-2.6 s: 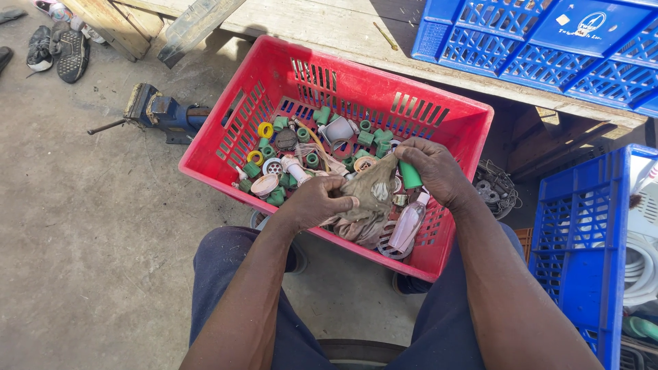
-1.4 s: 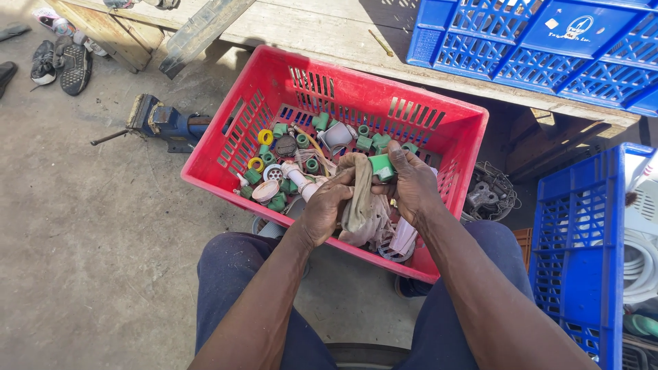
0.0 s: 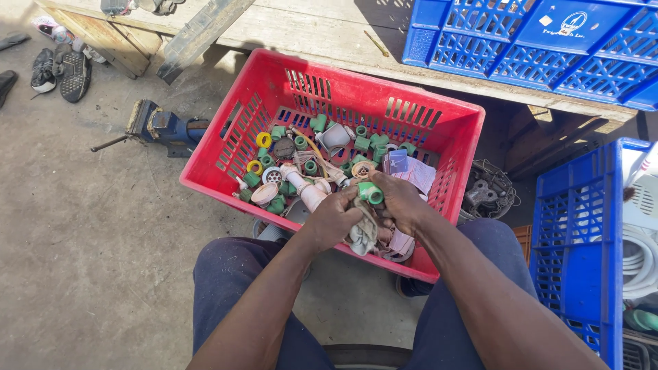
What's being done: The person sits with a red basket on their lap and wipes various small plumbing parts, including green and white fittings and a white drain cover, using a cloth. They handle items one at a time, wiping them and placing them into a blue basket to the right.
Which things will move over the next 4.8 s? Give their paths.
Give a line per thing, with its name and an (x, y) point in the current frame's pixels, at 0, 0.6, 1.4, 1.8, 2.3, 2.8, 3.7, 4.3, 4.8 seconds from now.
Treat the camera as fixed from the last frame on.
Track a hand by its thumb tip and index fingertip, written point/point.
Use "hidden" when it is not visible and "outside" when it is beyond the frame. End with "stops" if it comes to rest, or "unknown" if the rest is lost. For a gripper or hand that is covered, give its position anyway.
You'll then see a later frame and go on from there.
dirty beige cloth: (362, 226) (354, 213) (372, 227) (356, 216) (362, 212) (349, 210) (363, 209) (361, 212) (359, 206)
green plastic tee fitting: (370, 192) (359, 170) (370, 187) (358, 174) (359, 169) (370, 173) (372, 172) (372, 182) (373, 176)
left hand: (359, 208)/(364, 190) (345, 205)/(357, 179) (363, 217)/(373, 197) (344, 201)/(358, 188) (351, 202)/(359, 181) (335, 190)/(349, 160) (369, 187)/(371, 169) (356, 197)/(365, 192) (351, 188)/(359, 171)
right hand: (369, 169)/(368, 185) (382, 154)/(372, 190) (367, 167)/(366, 183) (362, 178)/(355, 155) (369, 163)/(365, 154) (380, 162)/(366, 145) (372, 157)/(362, 148) (368, 163)/(365, 165) (371, 156)/(369, 174)

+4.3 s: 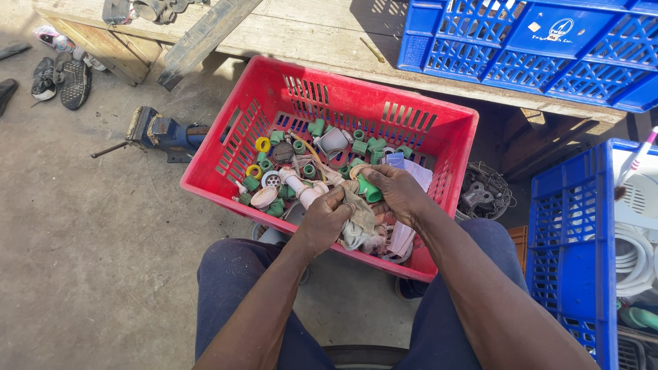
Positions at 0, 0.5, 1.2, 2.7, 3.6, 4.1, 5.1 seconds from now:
dirty beige cloth: (358, 218) (356, 212) (347, 207) (336, 208) (321, 203) (289, 192) (321, 210)
green plastic tee fitting: (368, 188) (369, 182) (366, 188) (417, 134) hidden hidden hidden
left hand: (353, 203)/(361, 198) (348, 194)/(355, 178) (352, 187)/(353, 170) (320, 184)/(325, 172) (281, 168)/(289, 153) (267, 172)/(264, 151) (319, 192)/(330, 179)
right hand: (364, 169)/(361, 171) (367, 162)/(365, 180) (359, 180)/(355, 196) (415, 135)/(419, 132) (607, 183)/(598, 179) (377, 196)/(374, 195) (362, 188)/(355, 181)

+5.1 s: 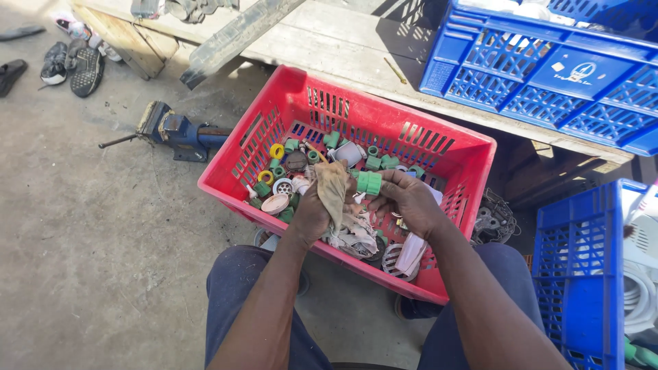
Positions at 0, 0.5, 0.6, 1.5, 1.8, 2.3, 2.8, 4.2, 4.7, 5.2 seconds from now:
dirty beige cloth: (339, 206) (376, 200) (373, 200) (348, 208) (339, 200) (352, 208) (345, 208) (341, 204) (358, 206) (343, 205)
green ribbed pipe adapter: (369, 183) (370, 184) (370, 184) (371, 187) (394, 175) (366, 184) (369, 203) (341, 196) (366, 196) (353, 199)
left hand: (340, 187)/(349, 177) (383, 195)/(373, 199) (382, 190)/(369, 201) (344, 173)/(358, 185) (335, 178)/(350, 184) (346, 179)/(353, 178) (341, 174)/(359, 191) (324, 168)/(358, 180) (359, 186)/(363, 174) (344, 179)/(352, 179)
right hand: (379, 188)/(372, 182) (387, 199)/(376, 213) (385, 192)/(373, 212) (382, 193)/(382, 186) (400, 182)/(398, 174) (373, 195)/(371, 185) (366, 200)/(365, 197) (346, 214)/(351, 198) (374, 191)/(373, 191) (354, 215)/(359, 189)

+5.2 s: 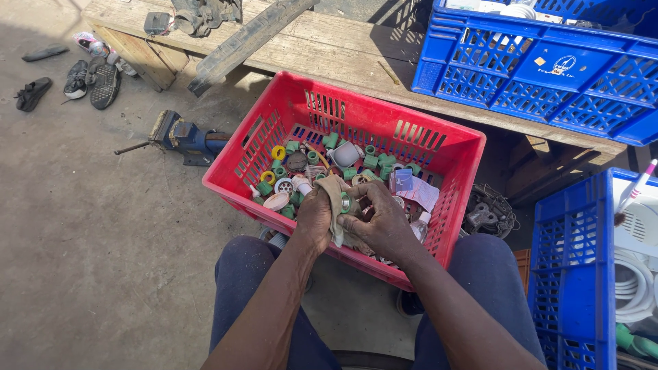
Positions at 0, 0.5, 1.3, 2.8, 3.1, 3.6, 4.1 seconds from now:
dirty beige cloth: (336, 209) (342, 213) (349, 213) (358, 209) (344, 205) (358, 201) (350, 205)
green ribbed pipe adapter: (344, 202) (350, 202) (371, 187) (367, 193) (369, 193) (373, 193) (377, 193)
left hand: (336, 184)/(345, 184) (341, 184)/(353, 182) (349, 198)/(358, 183) (355, 195)/(361, 189) (339, 192)/(343, 190) (354, 191)/(365, 198) (349, 191)/(352, 173)
right hand: (344, 218)/(349, 192) (346, 218)/(350, 195) (376, 189)/(377, 180) (375, 182)/(363, 184) (354, 194)/(353, 194) (377, 193)/(366, 191) (394, 175)/(371, 184)

